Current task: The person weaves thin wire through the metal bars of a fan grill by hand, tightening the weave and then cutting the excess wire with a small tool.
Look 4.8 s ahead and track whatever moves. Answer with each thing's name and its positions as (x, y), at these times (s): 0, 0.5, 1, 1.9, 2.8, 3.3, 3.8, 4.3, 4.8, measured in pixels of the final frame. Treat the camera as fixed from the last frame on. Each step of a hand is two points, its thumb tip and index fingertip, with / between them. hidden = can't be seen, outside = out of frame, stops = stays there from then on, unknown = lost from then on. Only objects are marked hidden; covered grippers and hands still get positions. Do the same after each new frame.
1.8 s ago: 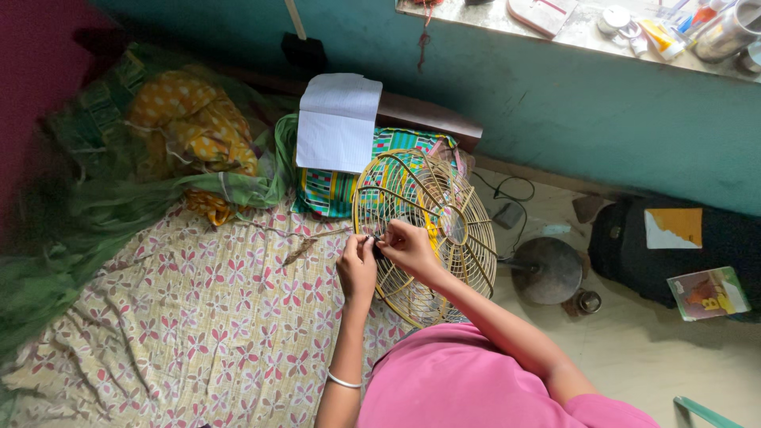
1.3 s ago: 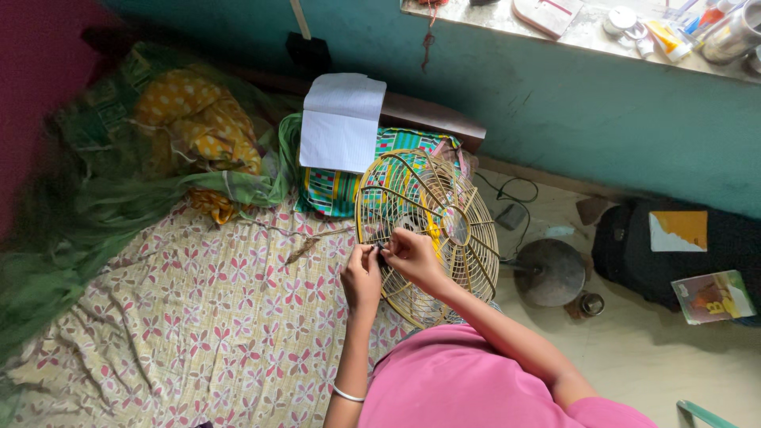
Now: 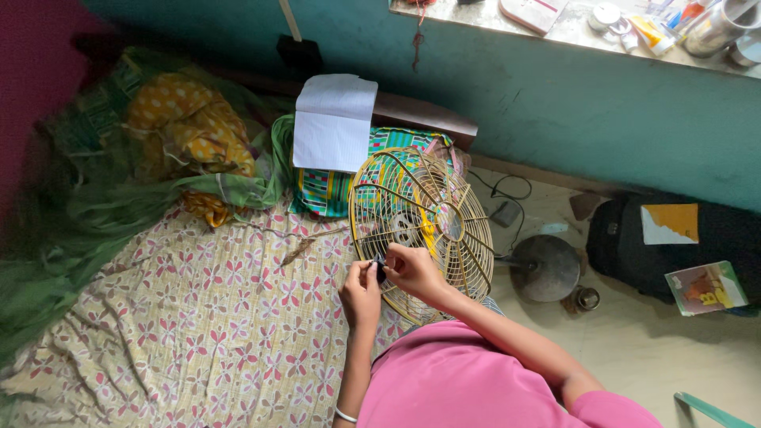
right hand: (385, 270)/(392, 264) (389, 267)/(400, 264) (392, 273)/(404, 271) (394, 272)/(404, 266) (391, 270)/(401, 266) (391, 272)/(400, 266) (390, 278)/(403, 276) (388, 273)/(397, 268) (387, 267)/(395, 261)

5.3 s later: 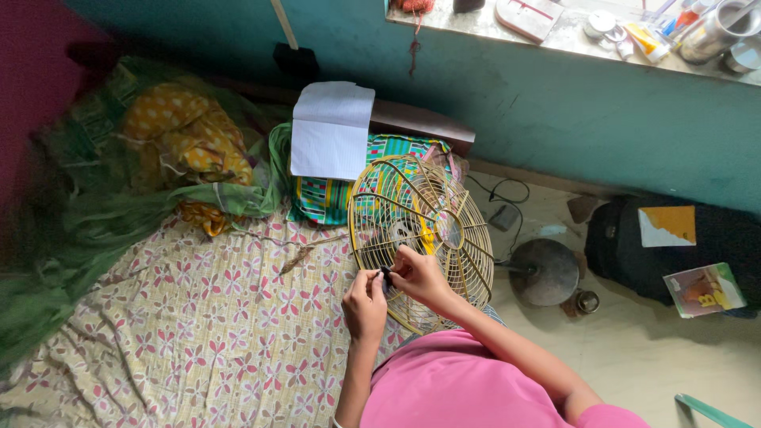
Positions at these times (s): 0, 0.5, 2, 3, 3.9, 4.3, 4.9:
small black tool: (386, 277) (381, 277) (381, 274) (373, 261) (375, 264) (377, 269) (378, 269)
left hand: (379, 274)/(377, 275) (374, 268)/(373, 270) (373, 267)/(373, 268) (364, 252)/(362, 255) (371, 256)/(369, 257) (370, 261)/(368, 262) (373, 266)/(371, 266)
right hand: (391, 276)/(399, 268) (387, 280)/(396, 273) (387, 274)/(399, 269) (379, 257)/(387, 249) (380, 264)/(390, 258) stops

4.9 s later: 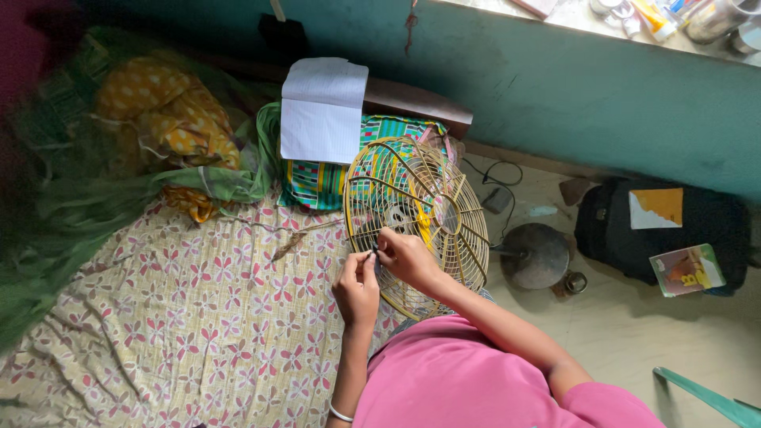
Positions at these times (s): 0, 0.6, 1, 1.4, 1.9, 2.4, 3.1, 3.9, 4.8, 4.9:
small black tool: (377, 258) (384, 267) (386, 265) (389, 270) (391, 268) (393, 263) (395, 260) (394, 260) (388, 251) (387, 249)
left hand: (372, 255)/(370, 255) (379, 265)/(375, 265) (377, 257)/(376, 258) (380, 267)/(378, 268) (386, 277)/(383, 279) (386, 258)/(383, 259) (389, 258)/(386, 259) (385, 254)/(384, 253) (379, 242)/(377, 242) (379, 240)/(378, 240)
right hand: (378, 253)/(385, 244) (385, 258)/(394, 250) (395, 269)/(409, 262) (398, 270)/(408, 261) (392, 262)/(403, 249) (403, 261)/(413, 248) (399, 258)/(406, 245) (398, 255)/(411, 247) (392, 248)/(408, 244) (392, 249)/(408, 245)

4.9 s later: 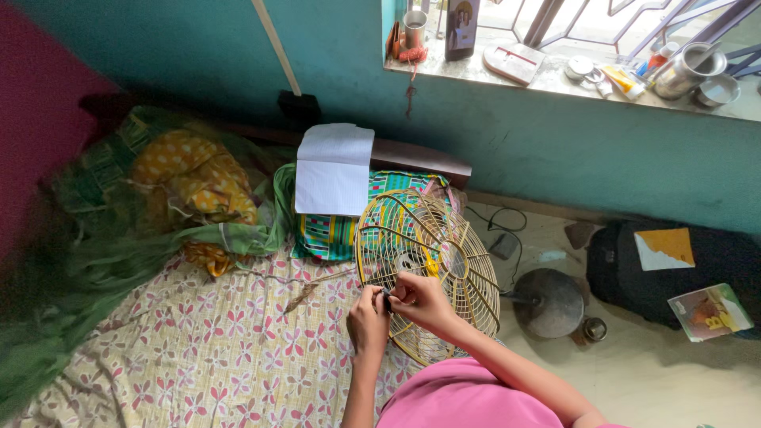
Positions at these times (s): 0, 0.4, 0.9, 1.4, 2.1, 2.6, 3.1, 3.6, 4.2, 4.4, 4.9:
small black tool: (388, 301) (385, 295) (384, 292) (382, 289) (389, 298) (386, 303) (393, 304) (399, 308) stops
left hand: (380, 292)/(379, 292) (376, 288)/(374, 288) (374, 284)/(374, 284) (375, 282)/(375, 282) (380, 292)/(379, 293) (383, 294)/(381, 294) (385, 301)/(383, 301) (391, 308)/(390, 308) stops
right hand: (391, 300)/(407, 296) (388, 291)/(398, 286) (386, 287)/(395, 281) (384, 291)/(396, 287) (392, 295)/(403, 290) (393, 303)/(406, 299) stops

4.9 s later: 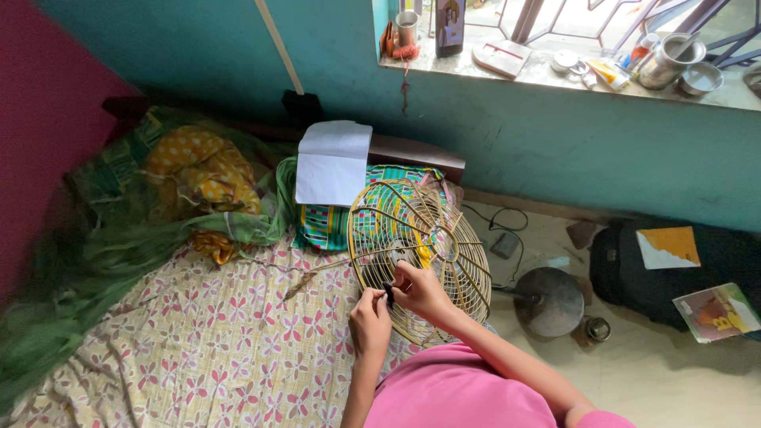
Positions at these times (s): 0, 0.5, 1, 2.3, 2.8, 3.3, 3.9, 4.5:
small black tool: (389, 296) (389, 296) (387, 299) (382, 288) (382, 288) (380, 283) (373, 273) (373, 269)
left hand: (381, 295)/(381, 294) (381, 291)/(380, 289) (381, 293)/(380, 291) (377, 284)/(375, 283) (374, 283)/(373, 282) (373, 277)/(371, 277) (368, 270)/(367, 270) (368, 266)/(368, 267)
right hand: (394, 289)/(400, 280) (398, 302)/(406, 294) (391, 297)/(396, 290) (387, 287)/(396, 279) (382, 282)/(387, 271) (380, 274)/(387, 265) (374, 272)/(384, 263) (373, 267)/(386, 260)

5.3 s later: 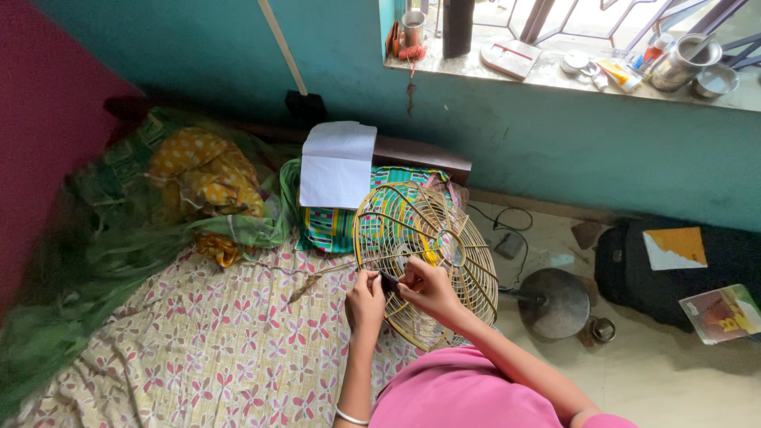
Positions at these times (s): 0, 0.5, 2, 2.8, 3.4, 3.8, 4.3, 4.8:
small black tool: (388, 283) (409, 320) (447, 336) (417, 293) (407, 290) stops
left hand: (376, 277)/(375, 275) (413, 315)/(417, 299) (430, 339)/(425, 333) (377, 309)/(381, 302) (382, 308)/(389, 302) (389, 317)/(392, 301) (392, 311)/(389, 300) (398, 315)/(392, 297)
right hand: (399, 286)/(413, 282) (416, 313)/(427, 301) (452, 341)/(438, 331) (416, 295)/(413, 293) (404, 293)/(404, 289) (398, 302)/(402, 296) (395, 303)/(398, 299) (403, 297)/(402, 294)

